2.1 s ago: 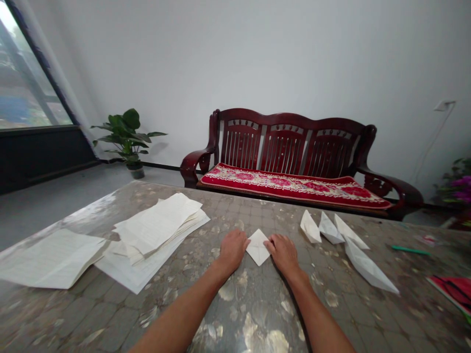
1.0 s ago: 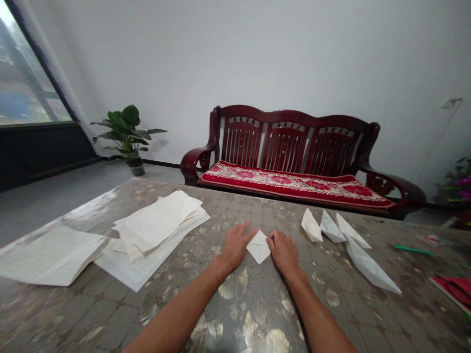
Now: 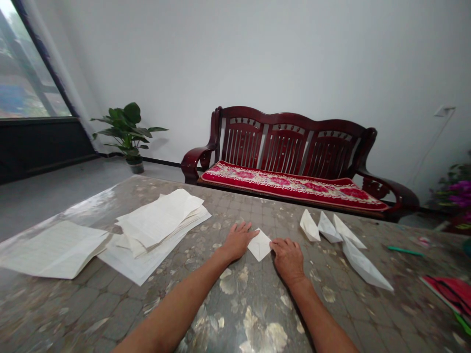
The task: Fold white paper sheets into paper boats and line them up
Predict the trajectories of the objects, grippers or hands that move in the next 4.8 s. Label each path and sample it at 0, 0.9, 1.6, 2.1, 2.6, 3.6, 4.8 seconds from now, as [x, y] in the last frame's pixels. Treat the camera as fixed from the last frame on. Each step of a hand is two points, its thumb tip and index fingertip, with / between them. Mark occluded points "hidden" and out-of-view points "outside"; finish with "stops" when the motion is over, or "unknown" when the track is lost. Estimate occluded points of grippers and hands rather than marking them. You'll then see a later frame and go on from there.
folded white paper boat: [260, 245] [262, 248] [263, 234] [263, 248] [259, 247] [258, 243] [255, 242]
left hand: [251, 238]/[258, 232] [257, 245]/[262, 233] [260, 237]/[258, 236] [257, 247]/[259, 241] [249, 249]/[254, 245] [248, 242]/[245, 246] [247, 240]/[249, 239]
right hand: [276, 248]/[269, 247] [277, 246]/[272, 243] [272, 247]/[274, 229] [273, 247]/[268, 249] [273, 249]/[266, 249] [270, 245]/[273, 251] [265, 249]/[255, 242]

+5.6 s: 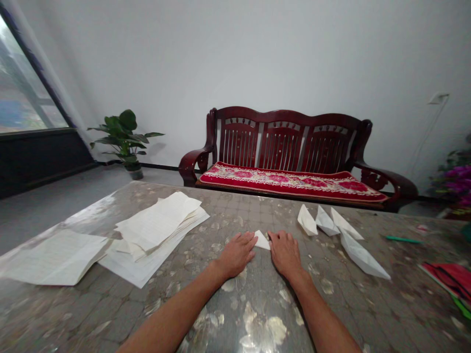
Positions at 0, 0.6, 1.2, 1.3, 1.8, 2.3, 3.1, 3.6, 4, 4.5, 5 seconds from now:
folded white paper boat: [261, 241] [260, 239] [262, 236] [262, 236] [263, 235] [267, 230] [263, 241] [261, 242] [260, 244] [261, 249] [261, 248]
left hand: [253, 253]/[258, 240] [253, 243]/[255, 244] [256, 242]/[258, 241] [256, 241]/[257, 240] [257, 241]/[258, 242] [261, 234]/[262, 231] [251, 236]/[257, 235] [250, 242]/[256, 242] [253, 245]/[260, 245] [254, 253]/[263, 242] [253, 254]/[262, 244]
right hand: [271, 242]/[269, 233] [268, 247]/[264, 239] [269, 245]/[265, 237] [270, 245]/[266, 237] [271, 244]/[266, 236] [273, 240]/[278, 222] [274, 243]/[270, 234] [267, 246]/[264, 240] [267, 246]/[262, 245] [268, 248]/[258, 242] [272, 249]/[261, 241]

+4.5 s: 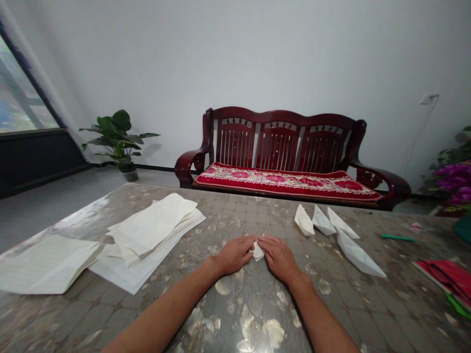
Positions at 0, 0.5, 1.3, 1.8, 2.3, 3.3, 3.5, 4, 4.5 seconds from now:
left hand: [251, 254]/[260, 243] [250, 256]/[259, 245] [250, 270]/[258, 252] [248, 254]/[256, 248] unknown
right hand: [265, 249]/[255, 243] [269, 250]/[258, 242] [263, 254]/[263, 236] [264, 253]/[259, 248] [264, 244]/[264, 249] [264, 244]/[260, 241] [262, 247]/[255, 240] [267, 249]/[259, 246] [265, 250]/[257, 247]

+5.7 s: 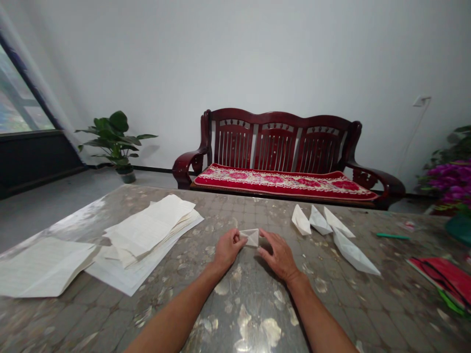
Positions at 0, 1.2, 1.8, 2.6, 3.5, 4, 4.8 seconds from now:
folded white paper boat: [250, 237] [253, 247] stops
left hand: [243, 240]/[240, 243] [249, 252]/[253, 250] [249, 249]/[244, 255] [244, 245]/[240, 251] [244, 244]/[239, 248] [245, 244]/[239, 247] [245, 246]/[241, 244]
right hand: [261, 248]/[259, 232] [260, 250]/[257, 252] [257, 250]/[258, 253] [258, 246]/[262, 253] stops

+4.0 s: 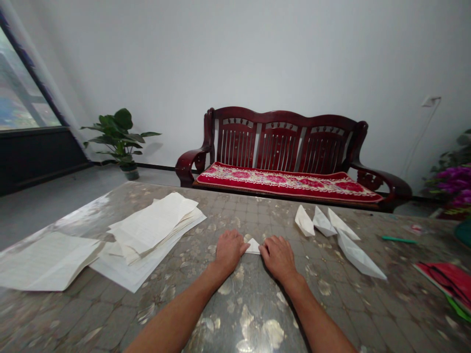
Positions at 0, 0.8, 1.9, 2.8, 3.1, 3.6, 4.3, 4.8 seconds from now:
left hand: [247, 244]/[241, 247] [247, 245]/[244, 244] [246, 245]/[247, 243] [248, 246]/[255, 242] [248, 249]/[255, 241] [250, 250]/[255, 241] [250, 252]/[257, 238] [245, 251]/[257, 233]
right hand: [261, 246]/[265, 251] [262, 247]/[264, 249] [257, 248]/[261, 244] [261, 248]/[257, 248] [261, 249]/[255, 243] [265, 249]/[261, 255] [269, 248]/[260, 248] [269, 249]/[257, 239]

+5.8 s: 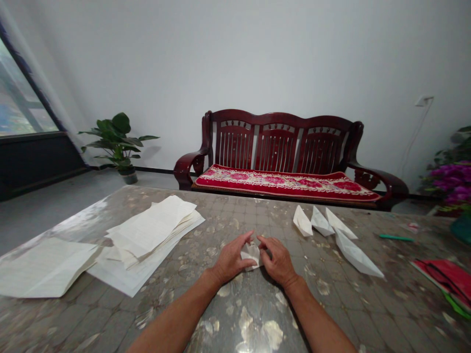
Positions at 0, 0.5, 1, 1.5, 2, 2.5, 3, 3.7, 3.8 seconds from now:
folded white paper boat: [251, 255] [251, 257] [254, 250] [254, 251] [253, 250] [253, 243] [252, 241] [255, 242] [257, 242]
left hand: [256, 262]/[252, 232] [248, 249]/[251, 245] [243, 240]/[246, 241] [246, 244]/[246, 233] [246, 244]/[249, 246] [237, 235]/[241, 238] [237, 229]/[238, 236] [239, 231]/[239, 236] [242, 233]/[240, 231]
right hand: [265, 251]/[256, 239] [258, 251]/[254, 247] [263, 245]/[259, 245] [261, 246]/[257, 246] [262, 245]/[258, 245] [271, 238]/[267, 238] [273, 235]/[270, 236] [263, 243]/[272, 223] [264, 242]/[273, 223]

